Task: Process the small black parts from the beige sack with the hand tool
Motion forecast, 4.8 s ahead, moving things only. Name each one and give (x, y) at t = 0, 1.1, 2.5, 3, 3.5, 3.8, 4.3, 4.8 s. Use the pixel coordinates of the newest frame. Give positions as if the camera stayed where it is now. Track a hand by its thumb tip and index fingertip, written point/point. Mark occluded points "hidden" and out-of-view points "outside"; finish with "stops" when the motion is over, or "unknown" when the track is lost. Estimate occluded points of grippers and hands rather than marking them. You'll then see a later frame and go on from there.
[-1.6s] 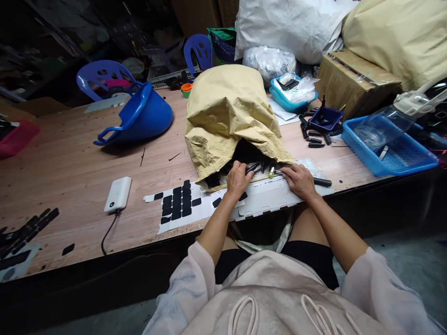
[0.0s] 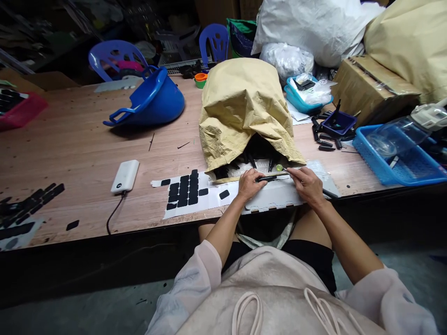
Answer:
small hammer with yellow tip and black grip: (307, 182) (311, 180) (305, 188) (302, 192) (311, 175) stops
small black part: hidden hidden (267, 180) (268, 180) (268, 181) (274, 193) hidden hidden
left hand: (264, 181)/(265, 178) (271, 237)/(275, 224) (268, 183)/(268, 180) (269, 183)/(269, 180) (268, 183)/(268, 180) (276, 198)/(275, 194) (276, 233)/(277, 222) (253, 159)/(252, 163)
right hand: (291, 175)/(286, 170) (293, 173)/(290, 170) (291, 178)/(286, 171) (287, 185)/(279, 177) (294, 170)/(291, 168) stops

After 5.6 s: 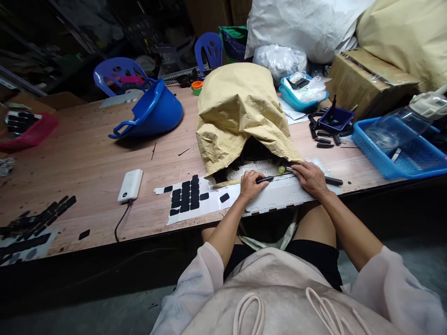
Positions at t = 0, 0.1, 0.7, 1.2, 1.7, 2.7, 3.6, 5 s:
small hammer with yellow tip and black grip: (311, 176) (310, 179) (300, 188) (309, 175) (309, 175) (309, 175) (307, 175) (300, 181)
small black part: (265, 180) (266, 179) (266, 180) (266, 179) (275, 192) hidden hidden hidden
left hand: (266, 182)/(266, 179) (266, 183)/(266, 179) (267, 183)/(269, 179) (268, 184)/(268, 179) (277, 196)/(276, 193) (313, 187)/(311, 184) (268, 181)/(268, 177) (267, 182)/(268, 179)
right hand: (293, 170)/(290, 168) (293, 172)/(289, 168) (285, 182)/(278, 176) (290, 170)/(286, 167) (291, 170)/(287, 168) (290, 173)/(287, 168) (290, 170)/(287, 168) (284, 174)/(279, 168)

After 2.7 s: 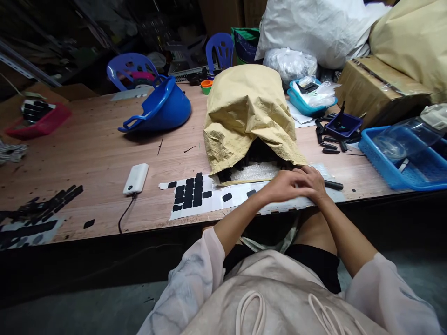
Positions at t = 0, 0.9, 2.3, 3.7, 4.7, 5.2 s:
small hammer with yellow tip and black grip: (313, 181) (311, 181) (304, 186) (310, 183) (311, 183) (301, 197)
left hand: (317, 193)/(316, 190) (271, 184)/(272, 180) (270, 185)/(271, 181) (264, 171)/(263, 169) (268, 185)/(268, 181) (269, 184)/(270, 179)
right hand: (293, 177)/(291, 172) (294, 175)/(290, 172) (287, 178)/(283, 172) (294, 175)/(290, 171) (296, 174)/(291, 171) (288, 187)/(281, 180)

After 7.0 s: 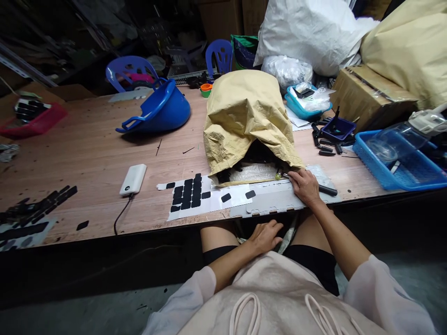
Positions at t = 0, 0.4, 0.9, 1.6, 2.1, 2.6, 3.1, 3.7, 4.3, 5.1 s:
small hammer with yellow tip and black grip: (307, 183) (307, 183) (308, 183) (308, 183) (308, 183) (307, 183) (305, 197) (302, 199) (312, 182) (312, 182)
small black part: hidden hidden hidden hidden (252, 173) (274, 187) (273, 186) (272, 186) (291, 230) hidden
left hand: (283, 240)/(285, 228) (227, 173)/(226, 172) (224, 155)/(227, 156) (229, 177)/(220, 172) (249, 177)/(250, 174) (272, 190)/(272, 186) (272, 190)/(271, 187) (273, 190)/(271, 187) (286, 230)/(287, 224) (251, 168)/(253, 168)
right hand: (291, 177)/(287, 174) (290, 177)/(287, 174) (290, 177)/(286, 174) (291, 177)/(287, 174) (291, 177)/(287, 174) (290, 177)/(287, 173) (291, 188)/(286, 180) (285, 187)/(279, 181) (295, 177)/(292, 174) (295, 178)/(291, 174)

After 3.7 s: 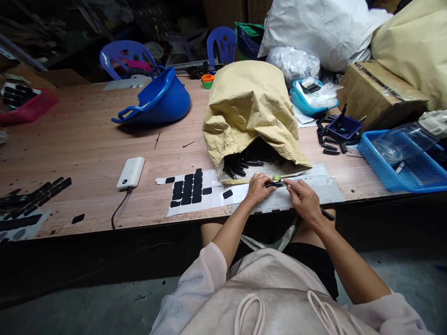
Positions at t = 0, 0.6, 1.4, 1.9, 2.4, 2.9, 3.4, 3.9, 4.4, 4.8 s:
small hammer with yellow tip and black grip: (304, 198) (314, 181) (314, 181) (313, 182) (305, 200) (299, 202) (313, 183) stops
small black part: (274, 184) (292, 229) hidden hidden hidden hidden hidden hidden hidden hidden
left hand: (274, 188)/(273, 185) (287, 229)/(288, 223) (252, 165)/(254, 165) (270, 188)/(270, 184) (272, 188)/(272, 184) (273, 187)/(272, 185) (272, 186)/(271, 184) (269, 228)/(271, 220) (236, 173)/(241, 173) (266, 187)/(270, 183)
right hand: (288, 186)/(282, 179) (297, 176)/(293, 173) (297, 176)/(293, 172) (297, 175)/(293, 172) (292, 191)/(285, 182) (284, 191)/(278, 185) (296, 177)/(292, 173) stops

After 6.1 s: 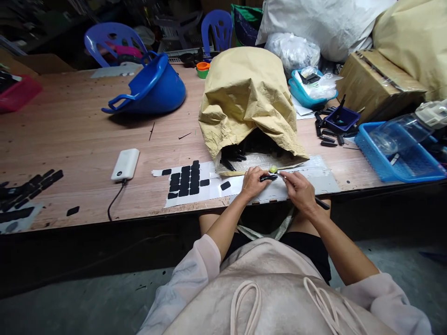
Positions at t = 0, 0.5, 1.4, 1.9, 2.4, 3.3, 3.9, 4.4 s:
small hammer with yellow tip and black grip: (300, 188) (307, 172) (307, 172) (306, 172) (306, 171) (303, 191) (299, 190) (306, 176)
small black part: (268, 177) (275, 191) hidden hidden hidden hidden hidden hidden
small black part: hidden hidden hidden hidden (255, 176) (266, 178) (266, 178) (270, 186)
left hand: (269, 181)/(269, 176) (278, 197)/(276, 192) (234, 163)/(229, 167) (233, 159)/(226, 164) (256, 184)/(253, 182) (267, 181)/(267, 178) (267, 181)/(267, 177) (273, 194)/(272, 189)
right hand: (284, 178)/(278, 171) (291, 167)/(288, 164) (290, 167)/(289, 166) (290, 167)/(289, 166) (290, 167)/(289, 167) (289, 183)/(282, 175) (285, 181)/(278, 174) (291, 170)/(288, 167)

